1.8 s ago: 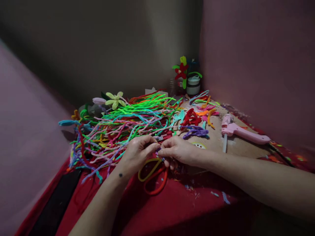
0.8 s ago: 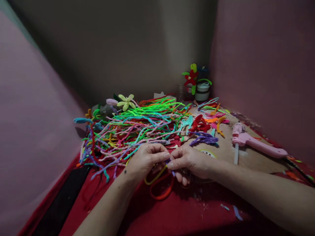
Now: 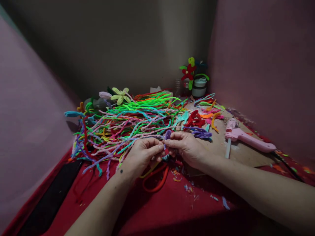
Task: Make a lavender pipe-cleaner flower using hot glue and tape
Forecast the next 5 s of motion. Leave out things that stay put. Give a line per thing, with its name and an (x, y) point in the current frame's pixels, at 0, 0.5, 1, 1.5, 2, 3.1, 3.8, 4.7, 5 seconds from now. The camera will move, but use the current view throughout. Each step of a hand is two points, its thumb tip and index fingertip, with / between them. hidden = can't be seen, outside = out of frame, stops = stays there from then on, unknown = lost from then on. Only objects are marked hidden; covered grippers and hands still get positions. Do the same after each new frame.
left hand: (166, 146)/(163, 153) (163, 151)/(164, 155) (170, 147)/(165, 150) (169, 146)/(165, 150) (168, 148)/(166, 153) (165, 143)/(163, 149) (167, 143)/(165, 149) (164, 141)/(162, 145) (166, 142)/(163, 149)
right hand: (162, 143)/(167, 146) (163, 149)/(169, 153) (164, 143)/(171, 149) (166, 143)/(173, 149) (164, 142)/(169, 148) (167, 141)/(168, 142) (168, 142)/(168, 142) (167, 136)/(170, 144) (165, 139)/(168, 144)

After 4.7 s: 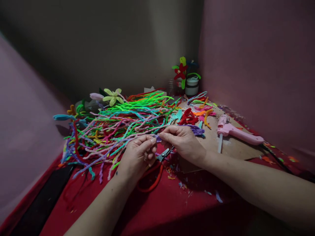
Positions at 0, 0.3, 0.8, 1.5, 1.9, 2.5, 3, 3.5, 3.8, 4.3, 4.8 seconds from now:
folded lavender pipe-cleaner petal: (158, 138) (158, 135) (163, 135) (164, 139) (162, 137) (159, 138) (151, 132) (186, 124) (187, 127) hidden hidden
left hand: (157, 139)/(155, 144) (159, 141)/(156, 148) (160, 143)/(160, 144) (161, 144)/(158, 153) (155, 147)/(156, 151) (158, 144)/(154, 154) (152, 139)/(150, 144) (184, 126)/(181, 132) (183, 125)/(180, 129) (128, 114)/(128, 105) (126, 131)/(130, 126)
right hand: (159, 134)/(162, 142) (157, 138)/(161, 142) (161, 140)/(162, 144) (162, 143)/(162, 148) (158, 140)/(160, 146) (159, 132)/(161, 145) (154, 144)/(162, 157) (146, 176)/(154, 177) (147, 176)/(154, 176) (148, 178)/(160, 181) (150, 181)/(161, 187)

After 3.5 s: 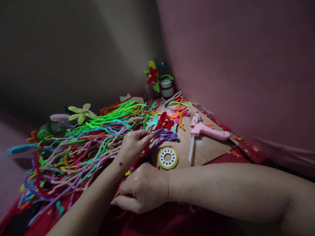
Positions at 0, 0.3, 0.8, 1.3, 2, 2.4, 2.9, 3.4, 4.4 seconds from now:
pile of multicolored pipe cleaners: (93, 141) (93, 141) (93, 141) (93, 141) (96, 144) (100, 144) (101, 139) (98, 142) (103, 143)
left hand: (155, 136)/(154, 142) (155, 135)/(155, 138) (96, 132)/(96, 122) (98, 151)/(104, 144) (93, 155)/(86, 142) (66, 153)/(67, 148) (66, 154)/(56, 147) (64, 153)/(47, 142) (91, 152)/(86, 142)
right hand: (112, 205)/(126, 201) (113, 205)/(126, 200) (113, 207)/(130, 205) (114, 211)/(130, 213) (107, 165)/(104, 161) (112, 144)/(113, 143) (102, 124)/(109, 123) (103, 137)/(113, 134) (109, 140)/(109, 139)

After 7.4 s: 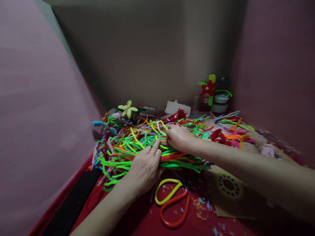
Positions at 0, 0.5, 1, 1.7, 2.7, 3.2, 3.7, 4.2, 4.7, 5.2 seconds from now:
long lavender pipe cleaner: hidden (157, 114) (149, 92) (182, 134) (180, 132) (222, 143) (232, 121) (242, 119) (253, 126) (245, 115)
scissors with red and yellow handles: (178, 193) (178, 193) (178, 193) (178, 193) (178, 193) (178, 193) (178, 193) (182, 190) (169, 184) (170, 167)
pile of multicolored pipe cleaners: (147, 144) (149, 133) (150, 131) (153, 139) stops
left hand: (159, 166)/(160, 155) (155, 140)/(158, 127) (152, 123)/(150, 118) (176, 145)/(176, 134) (146, 133)/(148, 134) (181, 152)/(179, 151) (188, 155)/(185, 160) (181, 191)/(175, 188) (166, 193)/(171, 182) (163, 179)/(168, 162)
right hand: (170, 138)/(168, 139) (166, 107)/(164, 111) (172, 93)/(170, 98) (196, 134)/(198, 140) (208, 121)/(215, 129) (186, 156)/(184, 156) (190, 160)/(190, 165) (198, 151)/(199, 154) (209, 139)/(212, 143) (206, 143)/(212, 151)

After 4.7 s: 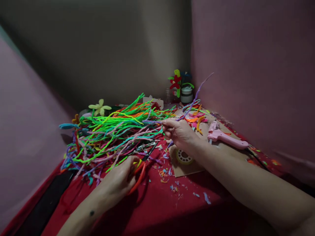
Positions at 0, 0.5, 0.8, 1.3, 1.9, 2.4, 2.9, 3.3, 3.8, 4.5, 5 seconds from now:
long lavender pipe cleaner: (190, 107) (183, 99) (178, 92) (176, 91) (171, 99) (162, 97) (162, 95) (162, 95) (169, 101) (163, 100) (169, 101)
scissors with red and yellow handles: (141, 167) (141, 153) (143, 153) (144, 153) (144, 153) stops
left hand: (136, 173)/(141, 164) (132, 162)/(138, 149) (134, 161)/(140, 148) (133, 162)/(141, 148) (136, 163)/(142, 149) (139, 165)/(145, 151) (140, 165)/(146, 150) (136, 164)/(143, 150) (139, 163)/(144, 150) (135, 164)/(142, 150) (136, 166)/(142, 152)
right hand: (163, 122)/(167, 125) (161, 125)/(165, 130) (159, 126)/(163, 132) (157, 127)/(161, 135) (158, 128)/(159, 135) (158, 129)/(160, 134) (158, 128)/(160, 135) stops

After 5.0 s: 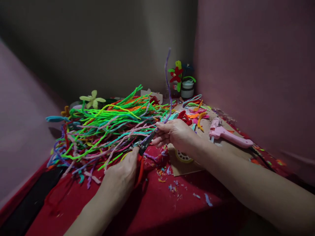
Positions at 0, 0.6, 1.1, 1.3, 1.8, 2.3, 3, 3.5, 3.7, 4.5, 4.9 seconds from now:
long lavender pipe cleaner: (170, 94) (173, 86) (167, 87) (165, 88) (194, 83) (180, 123) (149, 132) (144, 137) (139, 137) (138, 137) (136, 126)
scissors with red and yellow handles: (141, 153) (137, 152) (140, 153) (140, 154) (133, 168) (137, 169) (130, 173) stops
left hand: (131, 164)/(138, 149) (129, 162)/(136, 146) (130, 163)/(136, 149) (130, 165)/(137, 150) (128, 171)/(134, 161) (143, 135)/(147, 148) (127, 118)/(128, 124) (140, 123)/(138, 126) (134, 121)/(134, 126) (131, 123)/(133, 125) (146, 132)/(144, 132)
right hand: (156, 125)/(156, 133) (156, 124)/(155, 133) (154, 127)/(151, 135) (154, 126)/(152, 136) (158, 119)/(158, 125) (151, 131)/(152, 137) (147, 133)/(150, 140) (148, 147)/(154, 154) (147, 146)/(149, 153) (147, 143)/(145, 141) (148, 140)/(149, 140)

